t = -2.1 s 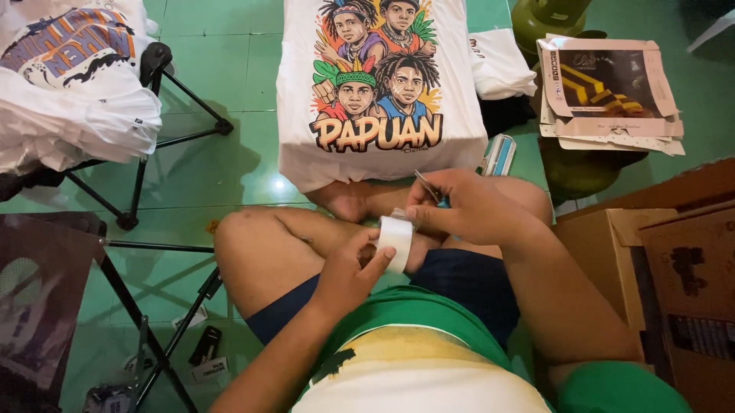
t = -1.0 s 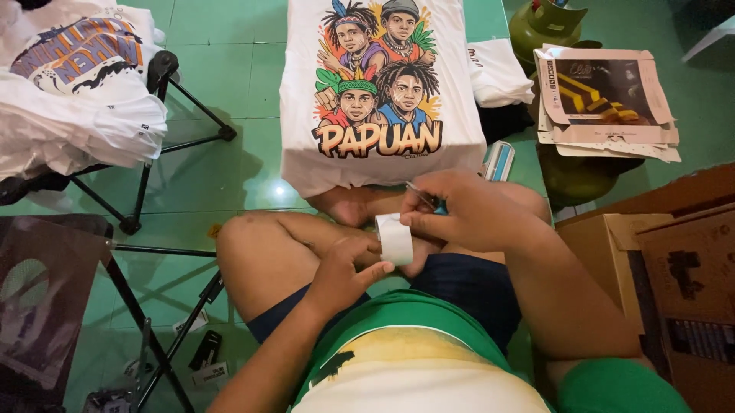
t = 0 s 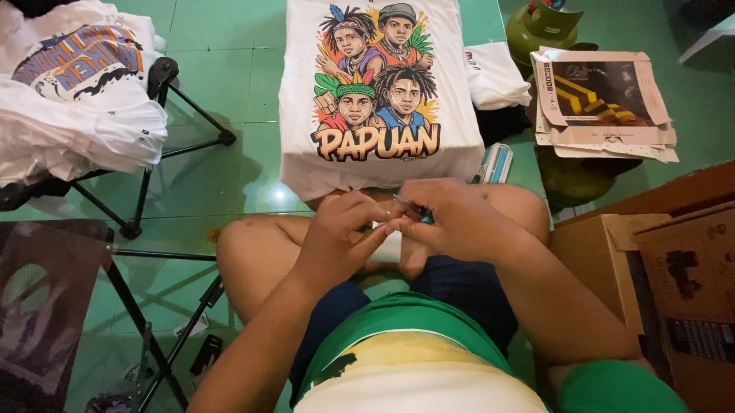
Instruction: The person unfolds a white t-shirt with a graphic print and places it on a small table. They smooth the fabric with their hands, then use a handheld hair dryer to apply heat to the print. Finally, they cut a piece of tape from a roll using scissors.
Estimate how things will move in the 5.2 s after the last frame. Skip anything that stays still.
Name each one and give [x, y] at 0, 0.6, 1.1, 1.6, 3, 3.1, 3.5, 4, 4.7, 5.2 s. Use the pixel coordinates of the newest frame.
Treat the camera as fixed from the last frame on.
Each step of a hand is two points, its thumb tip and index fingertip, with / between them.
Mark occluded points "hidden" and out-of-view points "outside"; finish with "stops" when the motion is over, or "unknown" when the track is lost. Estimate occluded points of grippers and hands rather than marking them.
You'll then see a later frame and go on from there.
roll of clear tape: [386, 244] [373, 218] [361, 137] [364, 108] [358, 122] stops
small blue-handled scissors: [416, 210] [438, 172] [446, 168] [447, 159] [393, 110] [392, 110] [388, 102] stops
left hand: [392, 226]/[394, 218] [365, 184]/[366, 186] [353, 83]/[346, 91] [362, 46]/[353, 50] [357, 75]/[350, 81] stops
right hand: [398, 219]/[411, 219] [428, 172]/[429, 159] [445, 149]/[439, 159] [444, 161]/[433, 145] [402, 133]/[397, 102] [400, 133]/[393, 101] [400, 124]/[390, 94] [398, 124]/[386, 98] [403, 119]/[392, 101] [396, 128]/[388, 101]

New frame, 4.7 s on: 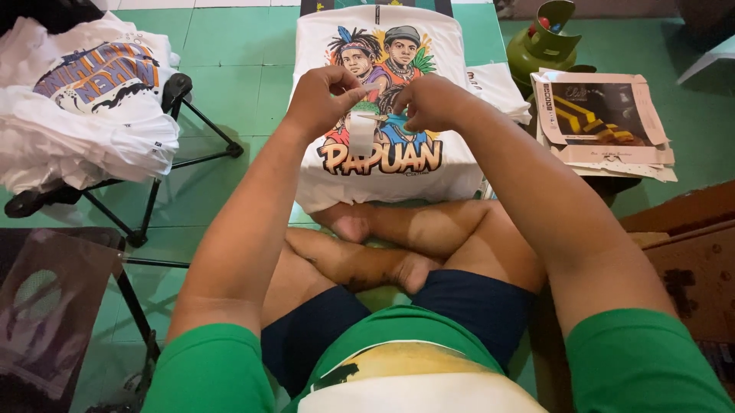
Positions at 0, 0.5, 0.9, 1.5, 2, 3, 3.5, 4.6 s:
roll of clear tape: [362, 134] [364, 135] [356, 123] [356, 123] [353, 112] [399, 196] [407, 196] [395, 197]
small blue-handled scissors: [386, 119] [389, 119] [385, 112] [409, 113] [414, 121] stops
cut piece of clear tape: hidden hidden [364, 77] [330, 108] [325, 168] [389, 265] [378, 263] [387, 264]
left hand: [366, 91]/[357, 97] [365, 89]/[359, 96] [358, 80]/[352, 86] [325, 115]/[323, 115] [323, 176]/[318, 174] [383, 282]/[380, 275] [370, 269]/[366, 264] [379, 278]/[378, 291]
right hand: [406, 131]/[396, 114] [400, 140]/[392, 115] [397, 131]/[391, 106] [399, 114]/[412, 115] [368, 141]/[374, 141] [410, 233]/[410, 224] [416, 228]/[417, 218] [411, 229]/[411, 217]

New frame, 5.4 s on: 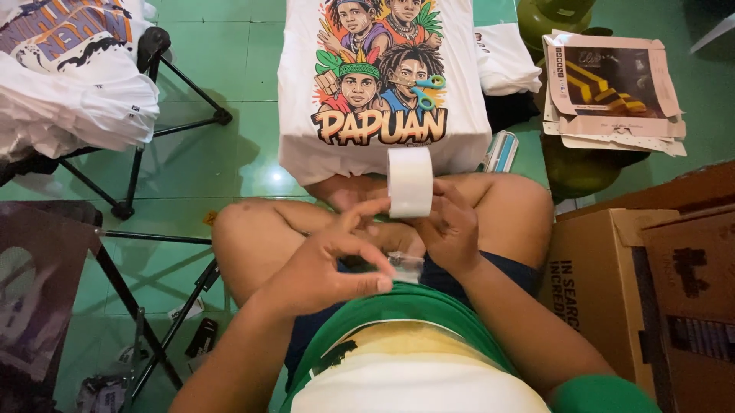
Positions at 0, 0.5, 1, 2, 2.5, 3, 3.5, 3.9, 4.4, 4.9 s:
roll of clear tape: [410, 182] [395, 199] [394, 208] [397, 217] [401, 213] stops
left hand: [396, 291]/[397, 273] [394, 283]/[398, 274] [390, 281]/[392, 273] [400, 287]/[400, 278] [407, 286]/[405, 280] [406, 284]/[404, 279] [406, 278]/[407, 274] [407, 275]/[405, 272] [406, 278]/[407, 276] [403, 280]/[407, 276]
right hand: [410, 208]/[411, 198] [396, 222]/[400, 222] [427, 200]/[429, 184] [416, 195]/[418, 207] [417, 181]/[418, 184] [416, 193]/[416, 188] stops

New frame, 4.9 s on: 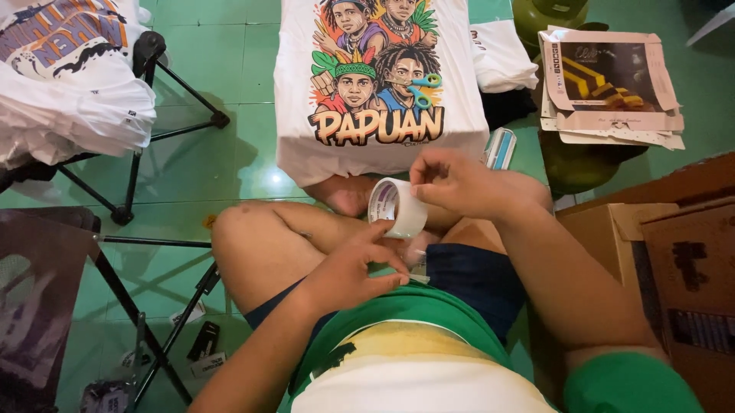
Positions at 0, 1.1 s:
roll of clear tape: [397, 209] [409, 143]
cut piece of clear tape: [416, 268] [353, 205]
left hand: [402, 278]/[407, 274] [344, 213]/[344, 211]
right hand: [413, 192]/[414, 186] [432, 117]/[425, 126]

